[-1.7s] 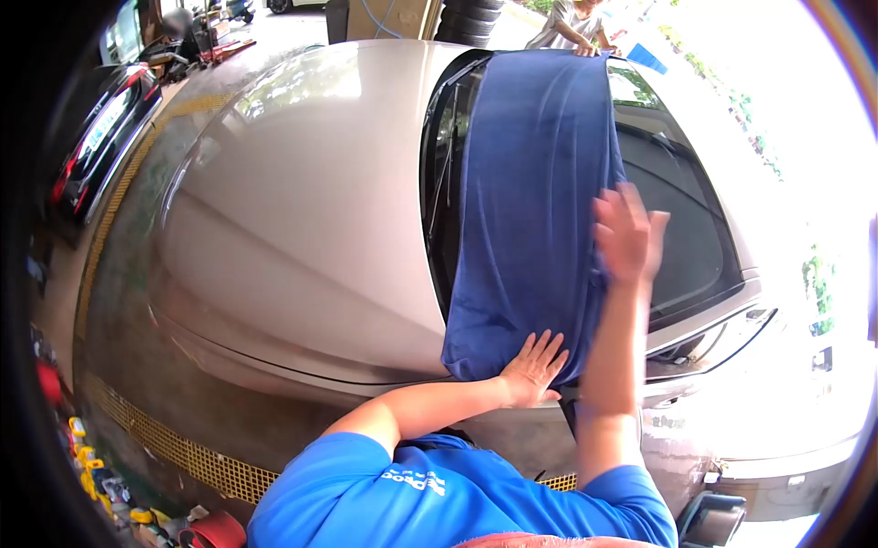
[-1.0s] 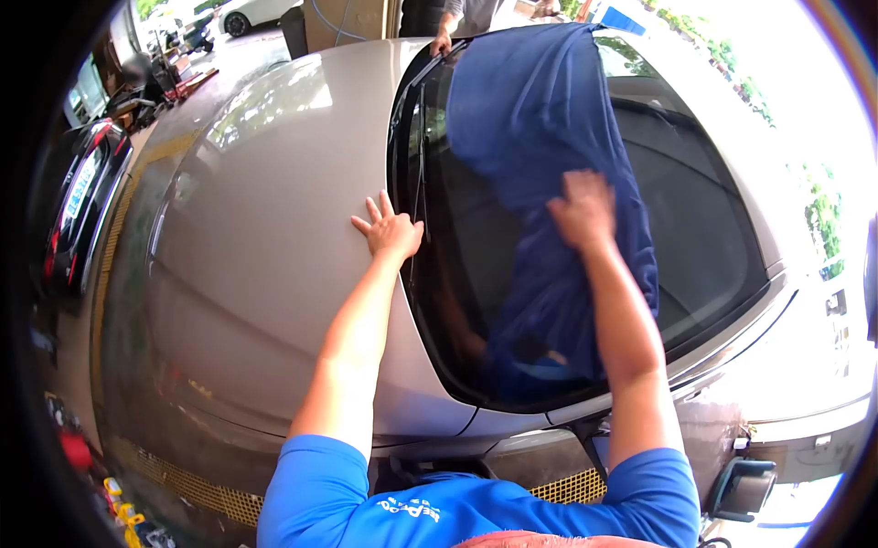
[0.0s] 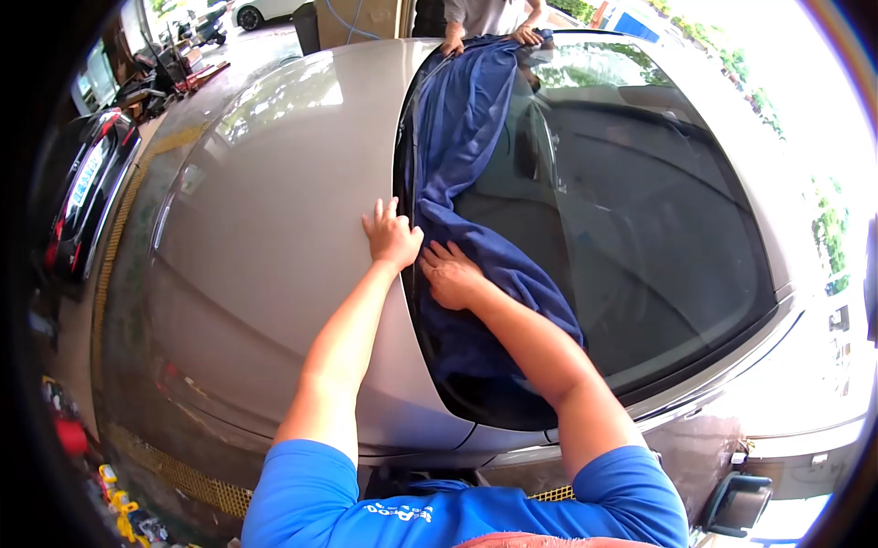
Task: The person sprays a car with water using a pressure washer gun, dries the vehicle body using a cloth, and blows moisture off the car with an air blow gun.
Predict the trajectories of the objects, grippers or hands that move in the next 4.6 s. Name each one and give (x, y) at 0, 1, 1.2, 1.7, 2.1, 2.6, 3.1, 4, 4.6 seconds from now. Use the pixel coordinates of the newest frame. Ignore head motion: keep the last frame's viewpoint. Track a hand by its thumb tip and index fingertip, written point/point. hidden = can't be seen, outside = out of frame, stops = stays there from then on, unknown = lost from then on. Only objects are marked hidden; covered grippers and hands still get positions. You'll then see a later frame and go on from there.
large dark blue drying cloth: (460, 219) (655, 191) (700, 206) (698, 279) (722, 323) (739, 282) (775, 238) (814, 280) (821, 293)
left hand: (416, 230)/(407, 227) (416, 231)/(407, 229) (421, 236)/(410, 227) (432, 234)/(416, 217) (693, 369)/(712, 334) (749, 294)/(747, 269) (784, 251)/(776, 227) (816, 283)/(813, 269) (820, 290)/(816, 286)
right hand: (435, 287)/(425, 259) (717, 235)/(729, 222) (694, 306)/(709, 279) (706, 347)/(719, 329) (679, 475)/(697, 453) outside (673, 505)/(669, 506) (717, 475)/(716, 478) (744, 431)/(741, 433)

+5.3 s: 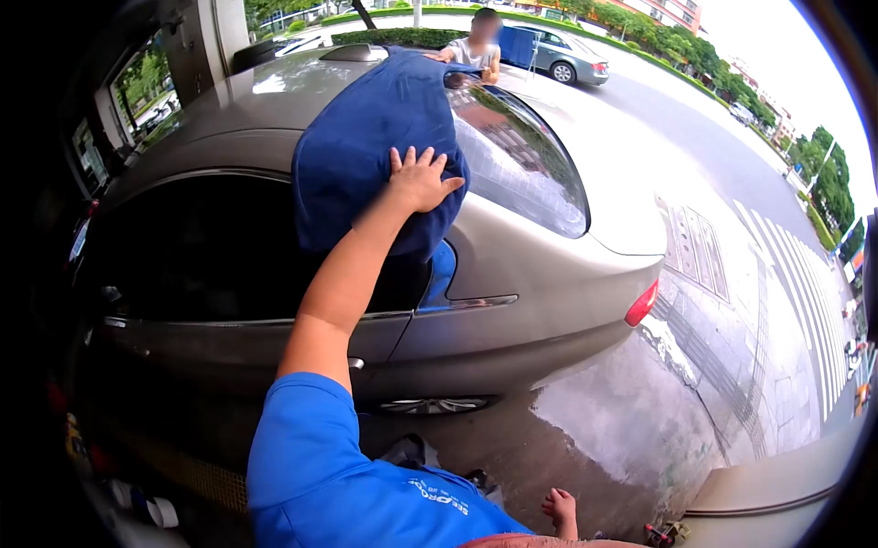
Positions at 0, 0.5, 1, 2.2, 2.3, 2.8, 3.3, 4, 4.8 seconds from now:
large dark blue drying cloth: (377, 144) (380, 119) hidden (547, 186) (562, 192) (599, 198) (624, 186) (634, 159) hidden
left hand: (456, 177)/(437, 155) (356, 88)/(341, 79) unknown
right hand: (551, 490)/(551, 489) (594, 484)/(590, 490) unknown

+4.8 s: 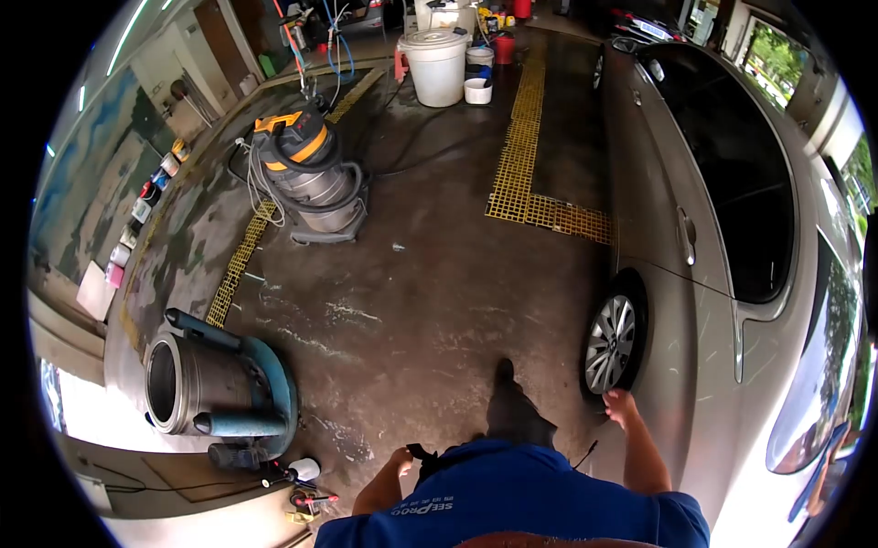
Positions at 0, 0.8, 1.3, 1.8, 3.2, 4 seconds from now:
metal air blow gun: hidden hidden (336, 35) (336, 35) (423, 90) (445, 63)
blue air hose: (339, 52) (339, 52) (339, 52) (339, 52) (405, 46) (424, 30)
left hand: (417, 452)/(417, 449) (397, 321)/(395, 327) (357, 188)/(357, 193) (368, 129)/(369, 131) (424, 83)/(432, 82) (432, 51)/(442, 53)
right hand: (604, 396)/(604, 396) (469, 28)/(482, 6) (398, 8)/outside (429, 43)/(434, 40) (415, 52)/(423, 45) (425, 30)/(437, 30)

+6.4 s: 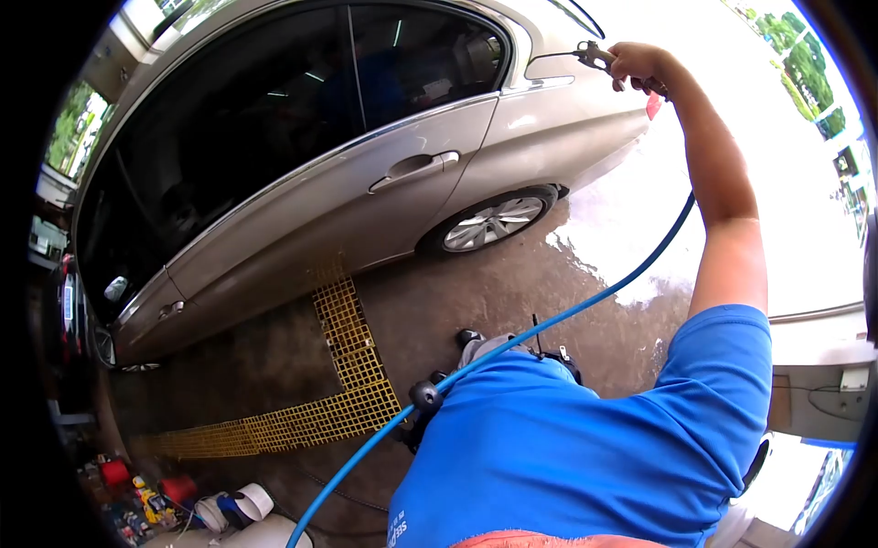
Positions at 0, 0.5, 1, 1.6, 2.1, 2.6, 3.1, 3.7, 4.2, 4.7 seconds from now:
metal air blow gun: hidden hidden hidden (519, 14) (464, 4) (367, 24) (283, 51) (216, 158) (504, 102) (411, 147)
blue air hose: hidden hidden hidden (470, 300) (439, 322) (377, 384) (309, 413) (272, 417) (303, 407) (315, 409)

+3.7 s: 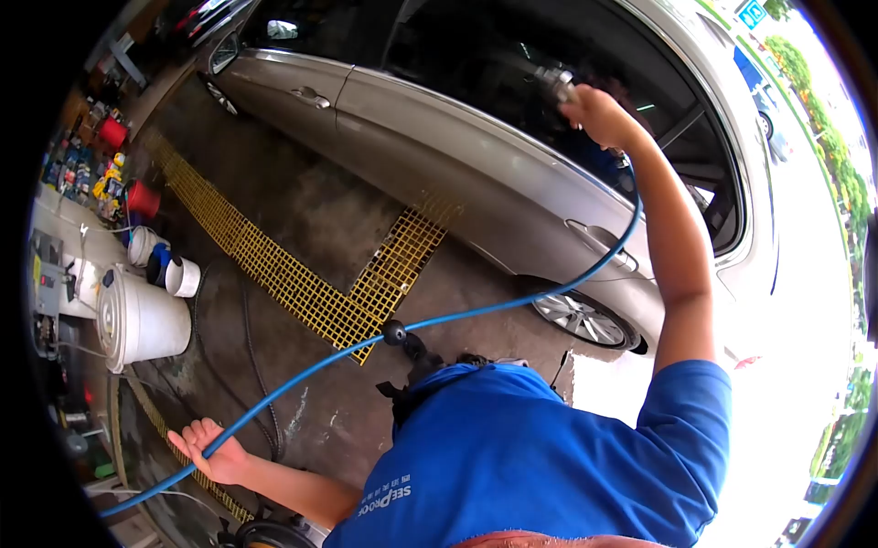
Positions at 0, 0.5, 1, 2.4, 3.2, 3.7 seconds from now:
metal air blow gun: (560, 88) (716, 295) (650, 252) (461, 52) (369, 4) (316, 11)
blue air hose: (405, 329) (434, 345) (438, 355) (271, 292) (210, 161) (200, 140)
left hand: (191, 450)/(169, 425) (174, 423)/(155, 399) (175, 431)/(155, 407) (178, 386)/(165, 368) (127, 280)/(121, 268) (115, 253)/(110, 243)
right hand: (567, 110)/(579, 115) (709, 300)/(704, 307) (646, 263)/(645, 269) (455, 76)/(470, 82) (362, 16)/(379, 18) (312, 15)/(328, 15)

